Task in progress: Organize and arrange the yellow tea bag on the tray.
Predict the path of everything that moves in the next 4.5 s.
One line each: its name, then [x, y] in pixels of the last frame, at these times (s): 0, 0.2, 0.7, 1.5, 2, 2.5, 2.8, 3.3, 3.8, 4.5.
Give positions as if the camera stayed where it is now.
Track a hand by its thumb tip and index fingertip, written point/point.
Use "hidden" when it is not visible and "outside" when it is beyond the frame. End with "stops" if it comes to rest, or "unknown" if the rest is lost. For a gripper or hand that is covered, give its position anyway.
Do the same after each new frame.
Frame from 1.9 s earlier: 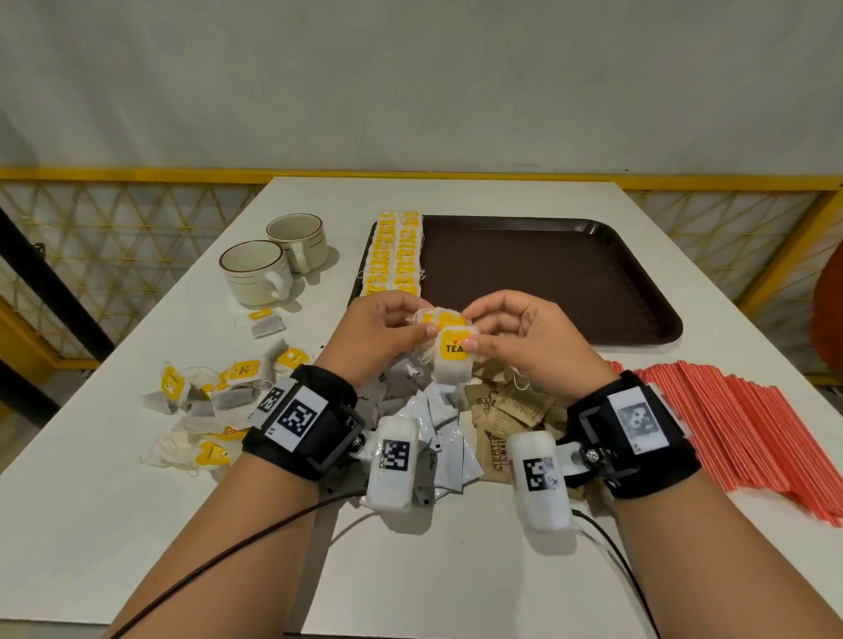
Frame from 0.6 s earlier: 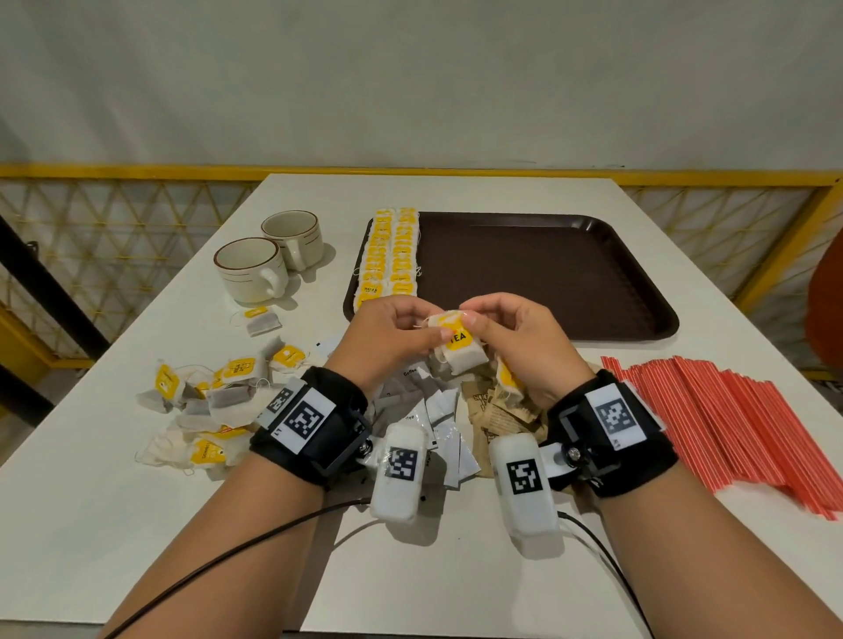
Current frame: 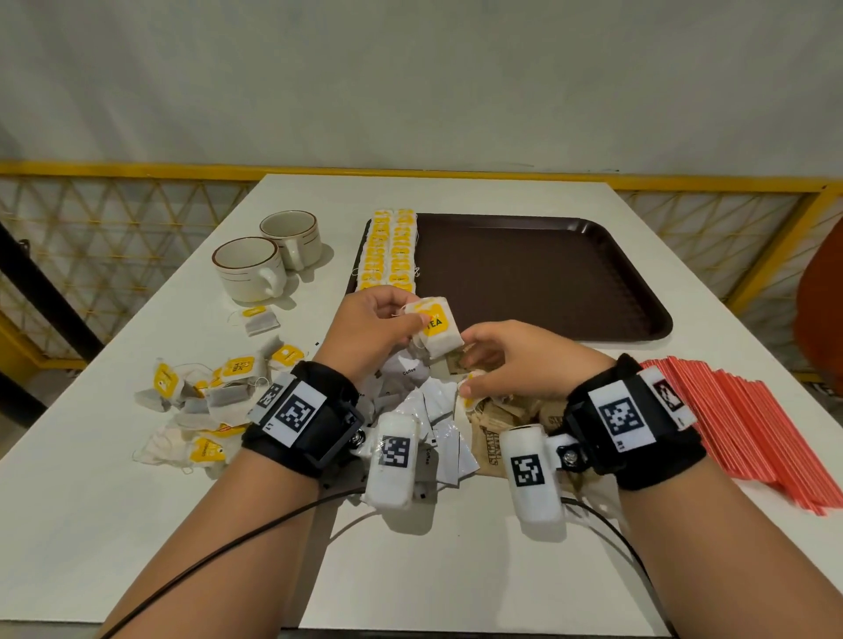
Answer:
small stack of yellow-tagged tea bags: [433, 327] [432, 324] [431, 324] [425, 213] [441, 205] [435, 212] stops
yellow-tagged tea bag: [468, 391] [472, 392] [475, 387] [457, 204] [447, 211] [435, 225] [435, 227] stops
left hand: [427, 316]/[424, 308] [424, 312]/[422, 304] [422, 312]/[420, 303] [420, 205]/[416, 198] [432, 199]/[430, 194] [432, 205]/[429, 198] [423, 200]/[422, 193] [418, 205]/[423, 205] [414, 204]/[422, 203] [421, 200]/[425, 198]
right hand: [452, 393]/[445, 350] [457, 392]/[446, 355] [462, 405]/[444, 360] [465, 195]/[473, 193] [453, 205]/[454, 192] [439, 217]/[444, 210] [440, 216]/[447, 212] [438, 221]/[436, 211] [443, 221]/[442, 211] [445, 219]/[447, 209]

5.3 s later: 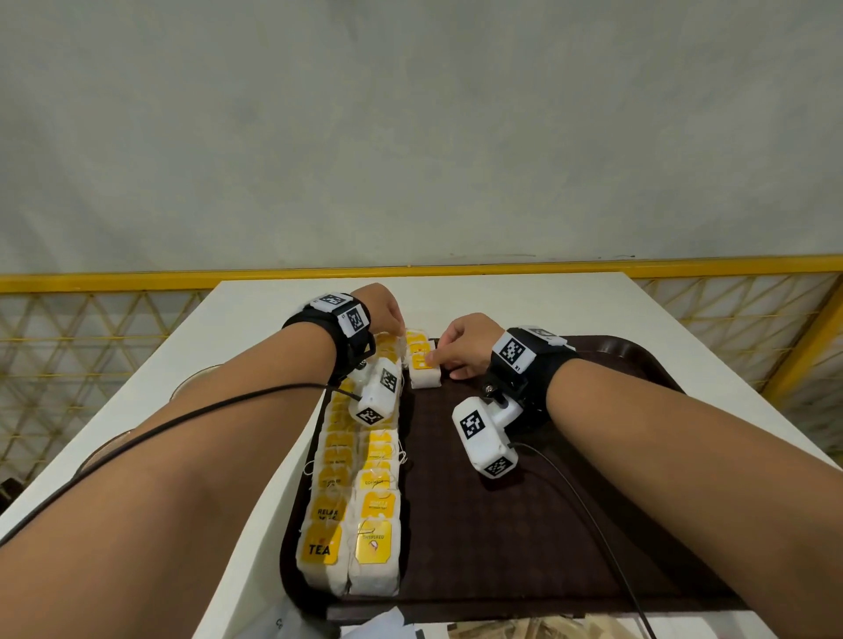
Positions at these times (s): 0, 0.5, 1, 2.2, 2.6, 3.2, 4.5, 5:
left hand: [403, 327]/[398, 327] [411, 333]/[394, 335] [398, 326]/[399, 321] [353, 346]/[351, 348] [354, 353]/[348, 336] outside outside outside
right hand: [426, 360]/[441, 351] [425, 378]/[434, 360] [417, 372]/[432, 366] [434, 372]/[427, 358] [447, 350]/[434, 337] outside outside/[296, 627] outside/[483, 596]

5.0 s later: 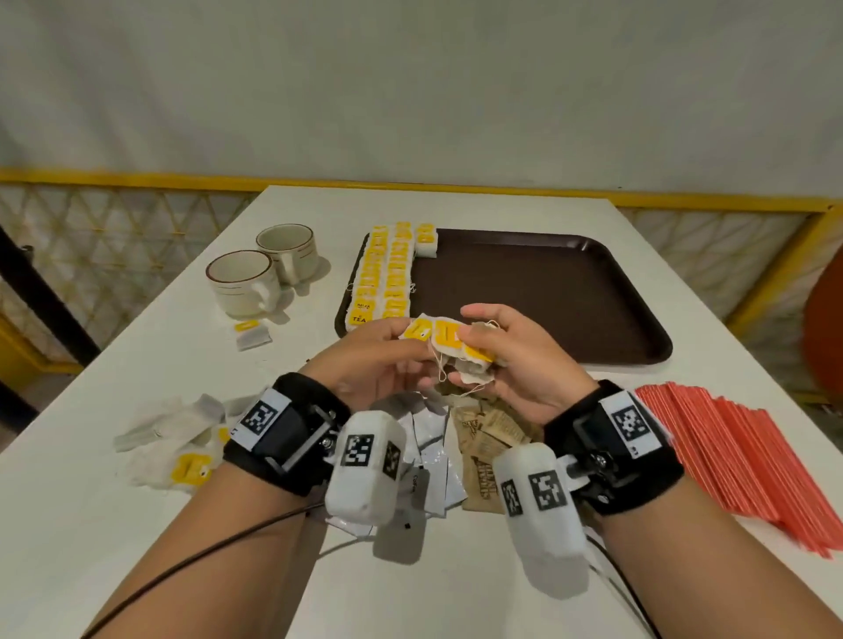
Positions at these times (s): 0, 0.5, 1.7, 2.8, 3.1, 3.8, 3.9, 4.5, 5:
bunch of yellow-tagged tea bags: [445, 340] [452, 339] [439, 327] [423, 324] [418, 329] [409, 331] [414, 331] [427, 340] [399, 315]
yellow-tagged tea bag: hidden hidden [466, 322] [453, 392] [453, 392] [456, 392] [454, 379] [436, 340] [398, 311]
yellow-tagged tea bag: hidden hidden [498, 334] [478, 364] [439, 388] stops
left hand: [445, 349]/[449, 345] [428, 319]/[429, 306] [409, 321]/[432, 321] [409, 309]/[412, 313] [402, 316]/[407, 319] [396, 319]/[398, 323] [400, 319]/[401, 323] [432, 325]/[440, 330] [394, 306]/[384, 308]
right hand: [458, 331]/[455, 314] [471, 325]/[469, 312] [458, 339]/[446, 327] [460, 286]/[433, 306] [470, 335]/[430, 323] [454, 397]/[448, 381] [457, 381]/[450, 361] [435, 344]/[428, 310] [448, 415]/[431, 382]

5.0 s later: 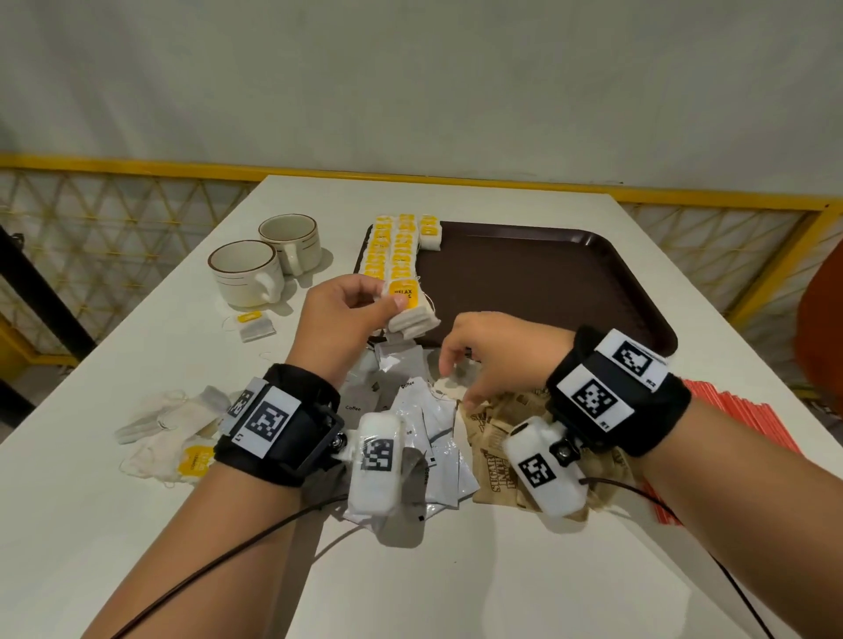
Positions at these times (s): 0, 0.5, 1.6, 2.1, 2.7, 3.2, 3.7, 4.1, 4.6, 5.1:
bunch of yellow-tagged tea bags: [410, 307] [415, 310] [441, 239] [433, 245] [430, 247] [434, 249] [429, 253] [430, 247] stops
yellow-tagged tea bag: [452, 389] [451, 383] [454, 230] [447, 242] [445, 248] [446, 250] [443, 256] [438, 257] stops
left hand: [404, 298]/[394, 300] [407, 303]/[400, 303] [435, 239]/[436, 231] [420, 232]/[426, 225] [423, 222]/[429, 225] [421, 226]/[428, 226] [426, 228]/[421, 231] [425, 227]/[420, 228] [423, 235]/[419, 234] [427, 248]/[415, 245]
right hand: [456, 408]/[439, 375] [459, 364]/[463, 381] [448, 255]/[451, 245] [451, 253]/[451, 240] [452, 254]/[438, 244] [456, 257]/[442, 251] [448, 254]/[437, 246] [451, 260]/[435, 254] [443, 246]/[440, 248] [442, 275]/[443, 255]

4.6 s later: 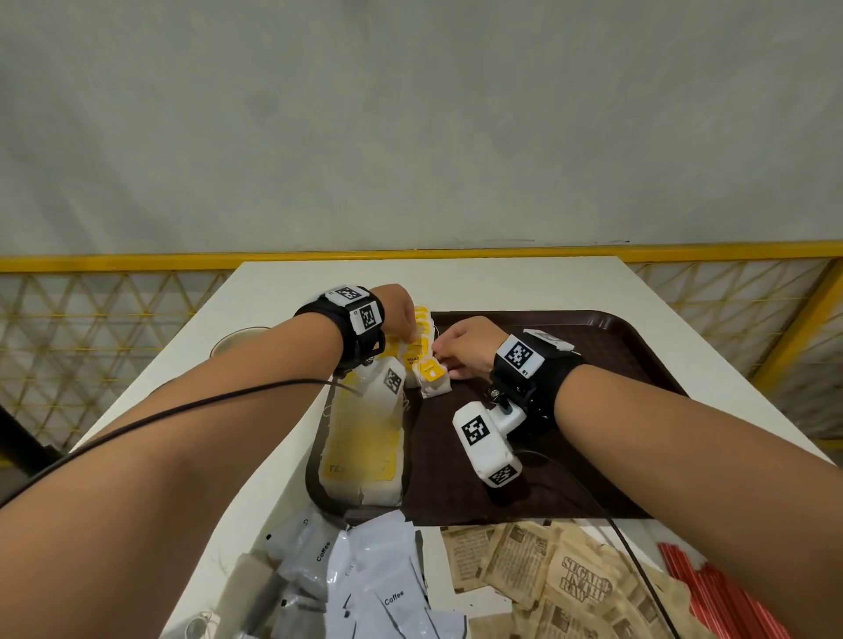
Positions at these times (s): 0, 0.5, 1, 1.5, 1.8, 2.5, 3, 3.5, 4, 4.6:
left hand: [411, 336]/[407, 333] [416, 354]/[403, 350] [414, 339]/[411, 335] [420, 352]/[403, 354] [409, 356]/[401, 353] [373, 322]/[373, 340] [373, 328]/[362, 320] [379, 330]/[371, 327] [207, 499]/[234, 484] outside/[139, 612]
right hand: [435, 352]/[432, 354] [437, 391]/[436, 369] [433, 383]/[444, 362] [428, 376]/[445, 358] [421, 384]/[436, 371] [439, 339]/[432, 343] [438, 356]/[431, 353] [420, 385]/[422, 361] [331, 405]/[326, 386] [217, 601]/[201, 597]

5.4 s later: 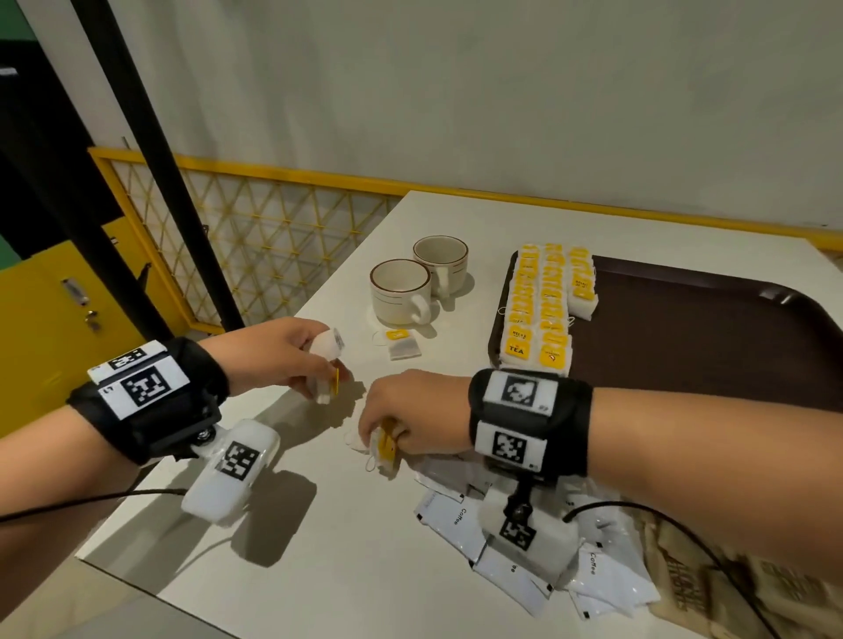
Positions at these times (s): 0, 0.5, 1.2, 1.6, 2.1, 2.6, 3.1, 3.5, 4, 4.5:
handful of loose tea bags: [386, 445] [585, 373] [612, 400] [648, 409] [666, 419] [688, 412] [725, 415] [711, 409] [703, 417] [694, 413]
small clump of tea bags: [327, 361] [399, 326] [410, 333] [417, 337] [426, 347] [604, 356] [594, 388] [576, 405] [567, 392] [590, 389]
yellow-tagged tea bag: [402, 345] [411, 344] hidden hidden hidden [558, 378] [565, 404] [572, 410] [577, 382] [594, 386]
left hand: [335, 377]/[339, 368] [398, 329]/[410, 331] [417, 350]/[402, 357] [421, 348]/[406, 354] [423, 374]/[408, 369] [612, 373]/[616, 361] [617, 391]/[624, 393] [618, 386]/[629, 405] [582, 388]/[591, 385] [586, 379]/[604, 391]
right hand: [392, 437]/[359, 439] [592, 313]/[533, 336] [636, 359]/[575, 362] [613, 391]/[595, 387] [633, 394]/[623, 397] [657, 383]/[650, 383] [686, 395]/[671, 381] [679, 398]/[675, 387] [675, 411]/[680, 399] [666, 413]/[677, 399]

